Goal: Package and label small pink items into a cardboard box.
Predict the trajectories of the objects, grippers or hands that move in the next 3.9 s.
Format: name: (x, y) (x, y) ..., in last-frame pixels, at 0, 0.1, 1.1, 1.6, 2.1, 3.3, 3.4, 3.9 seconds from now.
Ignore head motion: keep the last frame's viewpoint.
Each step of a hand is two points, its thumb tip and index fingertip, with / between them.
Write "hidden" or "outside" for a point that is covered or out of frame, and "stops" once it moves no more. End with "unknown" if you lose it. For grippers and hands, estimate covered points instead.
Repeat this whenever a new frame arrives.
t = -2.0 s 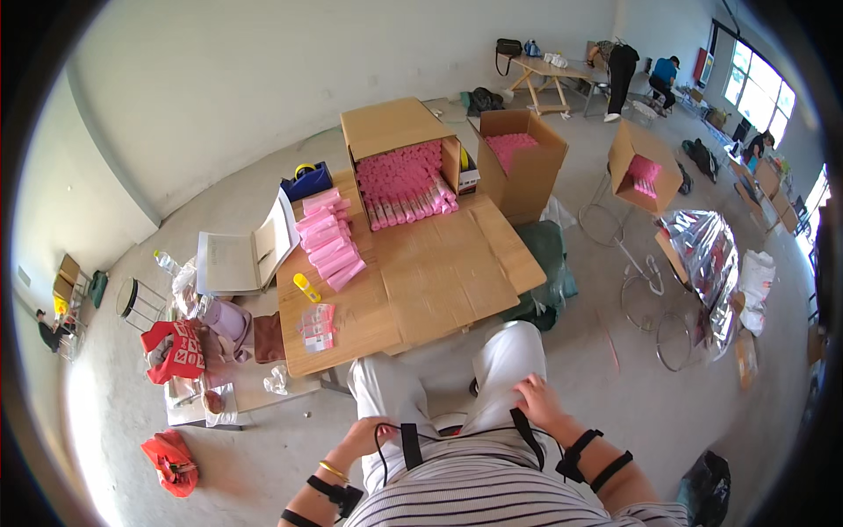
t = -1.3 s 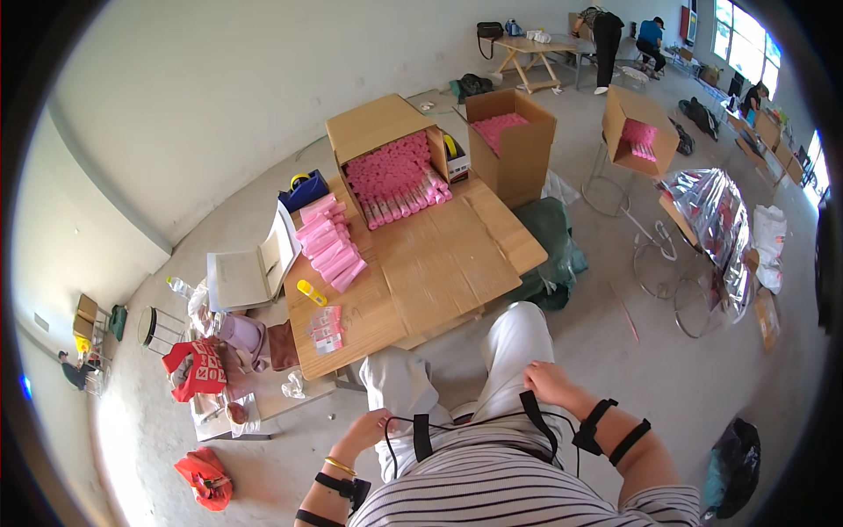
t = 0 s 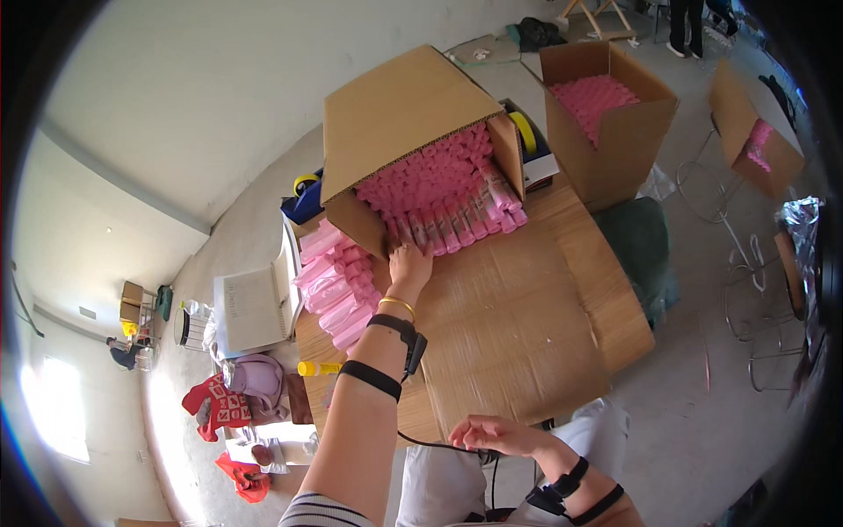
first bunch of pink labeled rolls: (501, 188) (501, 188) (501, 188) (501, 188) (501, 188) (501, 188) (501, 188) (494, 169)
left hand: (433, 244)/(403, 229) (438, 242)/(405, 225) (425, 217)/(391, 209) (426, 216)/(387, 201) (414, 203)/(373, 188) (436, 308)/(418, 278) (421, 331)/(414, 309) (423, 340)/(425, 328)
right hand: (467, 440)/(454, 436) (471, 444)/(455, 440) (478, 440)/(461, 431) (476, 442)/(460, 430) (475, 444)/(459, 432) (513, 370)/(505, 364) (527, 297)/(530, 287) (494, 204)/(495, 182)

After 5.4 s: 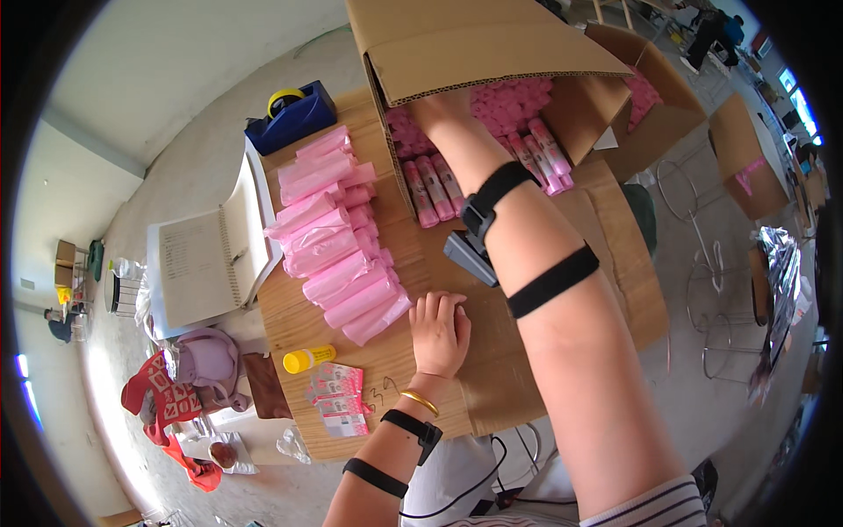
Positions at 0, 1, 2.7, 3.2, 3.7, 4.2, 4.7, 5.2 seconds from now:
second bunch of pink labeled rolls: (549, 148) (539, 154) (478, 101) hidden hidden hidden hidden hidden
third bunch of pink labeled rolls: (533, 162) (533, 162) (533, 162) (533, 162) (530, 146) (529, 154) (526, 87) hidden
right hand: (401, 65)/(405, 60) (537, 176)/(556, 171) (476, 112)/(492, 82) (423, 73)/(418, 58) (522, 145)/(531, 126) (529, 183)/(535, 163) (521, 101)/(529, 79) (467, 58)/(470, 44)

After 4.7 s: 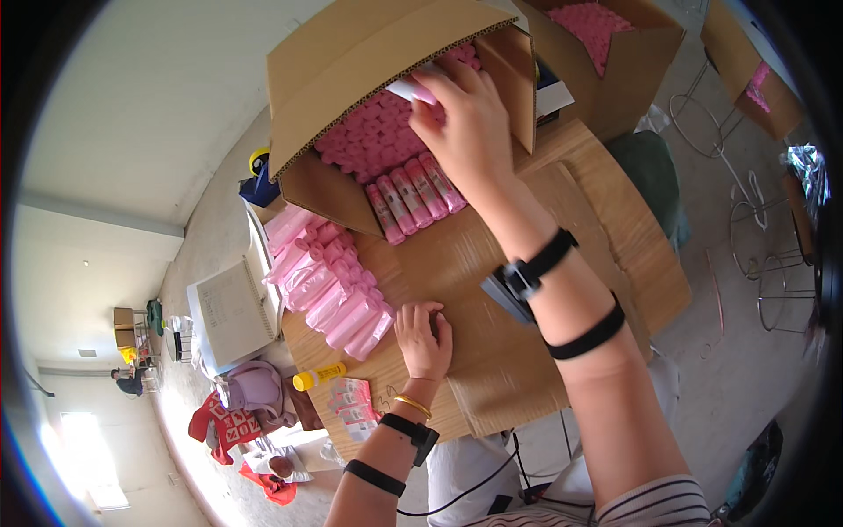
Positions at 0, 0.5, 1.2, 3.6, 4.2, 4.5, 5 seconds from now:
right hand: (425, 100)/(421, 74) (377, 73)/(375, 58) (479, 187)/(475, 152) (426, 96)/(420, 61) (368, 138)/(354, 103) (337, 160)/(317, 129) (346, 197)/(335, 166)

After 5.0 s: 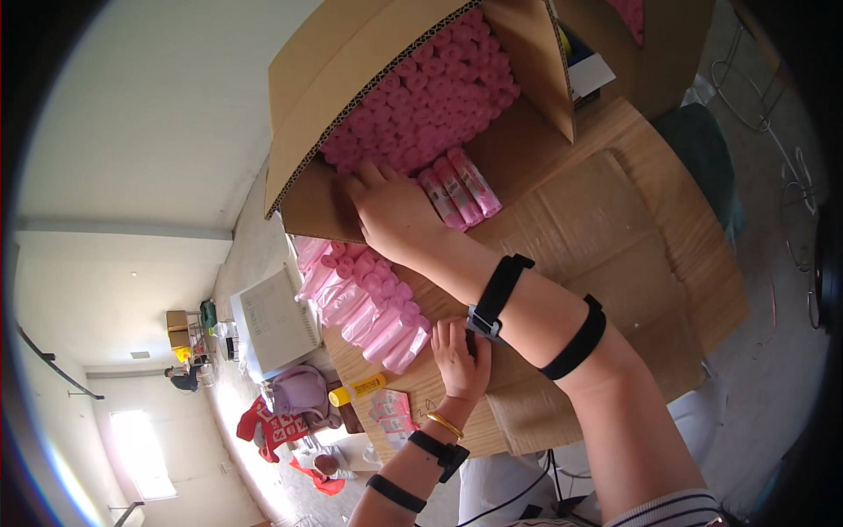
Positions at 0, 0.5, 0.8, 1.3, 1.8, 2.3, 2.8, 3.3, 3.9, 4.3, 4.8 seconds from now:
right hand: (367, 211)/(350, 179) (356, 203)/(331, 157) (355, 198)/(328, 155) (386, 170)/(373, 127) (393, 166)/(374, 116) (411, 112)/(416, 67) (456, 61)/(466, 18) (478, 79)/(467, 35) (471, 106)/(442, 75) (448, 130)/(419, 104) (469, 194)/(464, 160)

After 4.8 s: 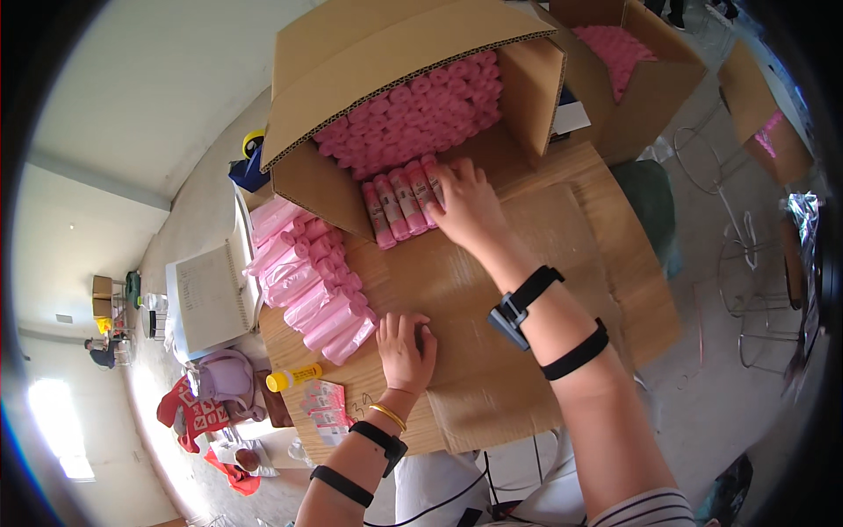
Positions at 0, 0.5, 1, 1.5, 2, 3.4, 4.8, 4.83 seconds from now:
left hand: (423, 331)/(421, 321) (418, 330)/(417, 323) (420, 323)/(419, 316) (558, 487)/(555, 470) outside unknown
right hand: (434, 198)/(437, 165) (418, 209)/(427, 178) (457, 271)/(469, 231) (554, 293)/(569, 257) (726, 390)/(759, 306) outside outside/(521, 521) outside/(521, 521)

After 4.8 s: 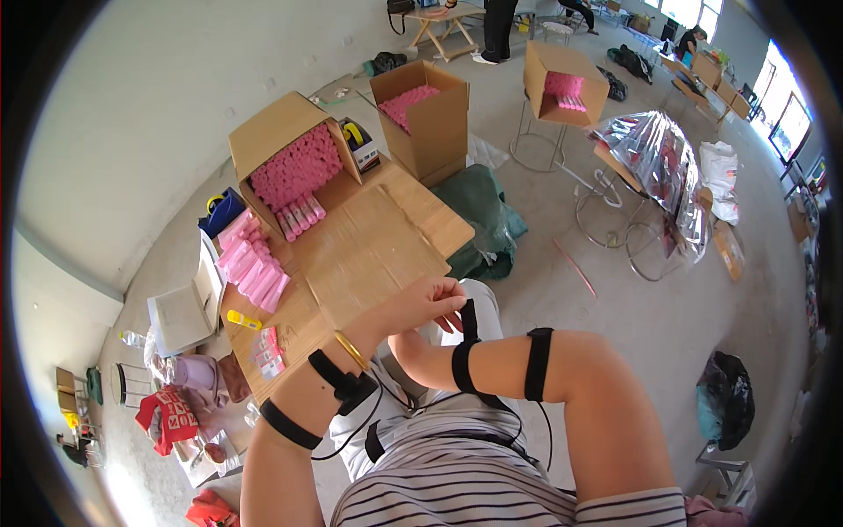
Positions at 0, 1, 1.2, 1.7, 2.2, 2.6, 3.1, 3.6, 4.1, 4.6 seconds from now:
left hand: (465, 298)/(465, 306) (479, 337)/(485, 313) (464, 360)/(473, 356) (466, 364)/(473, 360) (462, 376)/(468, 372) (459, 382)/(470, 378) (460, 373)/(470, 371) (463, 359)/(467, 364) (463, 352)/(466, 359) (476, 345)/(475, 344)
right hand: (417, 395)/(413, 389) (468, 335)/(466, 329) (499, 329)/(497, 321) (527, 334)/(525, 327) (511, 331)/(510, 324) (503, 325)/(502, 319) (499, 321)/(500, 315) (489, 319)/(491, 314) (483, 314)/(486, 309) (428, 360)/(431, 353)

